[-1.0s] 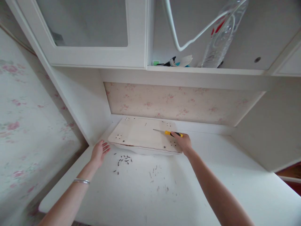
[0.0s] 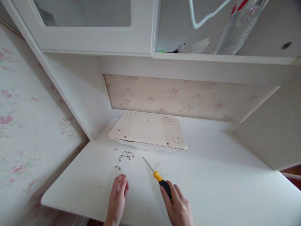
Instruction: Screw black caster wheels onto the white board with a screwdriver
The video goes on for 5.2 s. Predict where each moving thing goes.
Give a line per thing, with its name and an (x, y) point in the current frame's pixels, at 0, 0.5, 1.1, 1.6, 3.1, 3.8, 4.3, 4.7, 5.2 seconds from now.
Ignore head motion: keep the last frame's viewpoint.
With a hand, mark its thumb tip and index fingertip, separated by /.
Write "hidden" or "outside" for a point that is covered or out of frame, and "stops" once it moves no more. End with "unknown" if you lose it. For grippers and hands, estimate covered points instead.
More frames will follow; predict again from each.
yellow and black screwdriver: (157, 176) (140, 164) (132, 166) stops
left hand: (126, 178)/(126, 178) (126, 177)/(128, 177) (125, 172)/(126, 181) (127, 171)/(127, 175) (130, 173)/(129, 177) stops
right hand: (163, 191)/(163, 181) (140, 173)/(144, 176) (194, 178)/(199, 192) (185, 175)/(193, 190) (182, 174)/(188, 188) (182, 175)/(186, 189) (181, 176)/(184, 189) (180, 176)/(182, 189) (180, 177)/(181, 189)

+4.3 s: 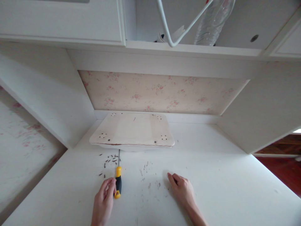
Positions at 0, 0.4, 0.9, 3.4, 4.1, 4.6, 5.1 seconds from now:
white board: (133, 129) (133, 129) (133, 129) (133, 129) (133, 129) (136, 131) (145, 135)

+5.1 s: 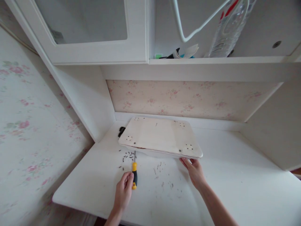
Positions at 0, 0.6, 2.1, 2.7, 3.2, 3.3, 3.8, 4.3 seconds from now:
white board: (159, 136) (176, 146) (188, 150) stops
black caster wheel: (120, 134) (120, 134) (120, 134) (122, 134) (125, 132) (126, 132) stops
left hand: (133, 175)/(135, 178) (133, 176)/(135, 177) (119, 143)/(118, 142) (122, 138)/(120, 138) (125, 136)/(123, 136) (125, 136)/(124, 136) (127, 136)/(126, 136) (127, 135)/(126, 136)
right hand: (183, 158)/(184, 154) (207, 171)/(205, 166) (193, 191)/(195, 204) (149, 194)/(151, 204) (149, 201)/(147, 208) (149, 201)/(147, 209) (147, 199)/(145, 207) (145, 198)/(143, 207)

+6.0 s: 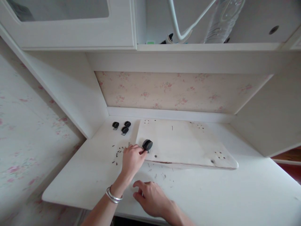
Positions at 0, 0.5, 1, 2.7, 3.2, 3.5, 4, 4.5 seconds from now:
yellow and black screwdriver: (128, 161) (128, 161) (128, 161) (170, 189) (163, 175) (165, 172) (163, 168) (162, 165)
left hand: (145, 151)/(145, 155) (145, 150)/(145, 154) (138, 150)/(140, 150) (128, 160)/(130, 159) (145, 151)/(145, 151) stops
right hand: (136, 194)/(133, 188) (136, 195)/(133, 191) (142, 184)/(141, 185) (175, 207)/(173, 189) (168, 187)/(166, 174) (169, 183)/(166, 172) (168, 177)/(164, 167) (166, 175)/(163, 164)

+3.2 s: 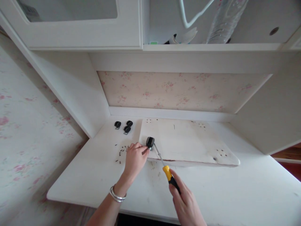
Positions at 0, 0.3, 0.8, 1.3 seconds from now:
yellow and black screwdriver: (167, 172) (168, 169) (167, 165) (166, 162)
right hand: (173, 183)/(170, 171) (173, 180)/(170, 169) (172, 174)/(168, 164) (171, 172)/(167, 162)

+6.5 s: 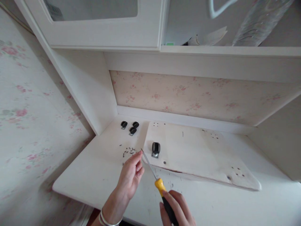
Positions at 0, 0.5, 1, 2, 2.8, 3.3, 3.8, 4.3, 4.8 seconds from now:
yellow and black screwdriver: hidden hidden (187, 167) (175, 154) (165, 143) (163, 143) stops
small dark screw: (142, 150) (149, 154) (156, 157) (154, 156) hidden hidden hidden hidden hidden
left hand: (143, 152)/(140, 157) (148, 166)/(147, 162) (147, 166)/(152, 158) (150, 164)/(154, 158) stops

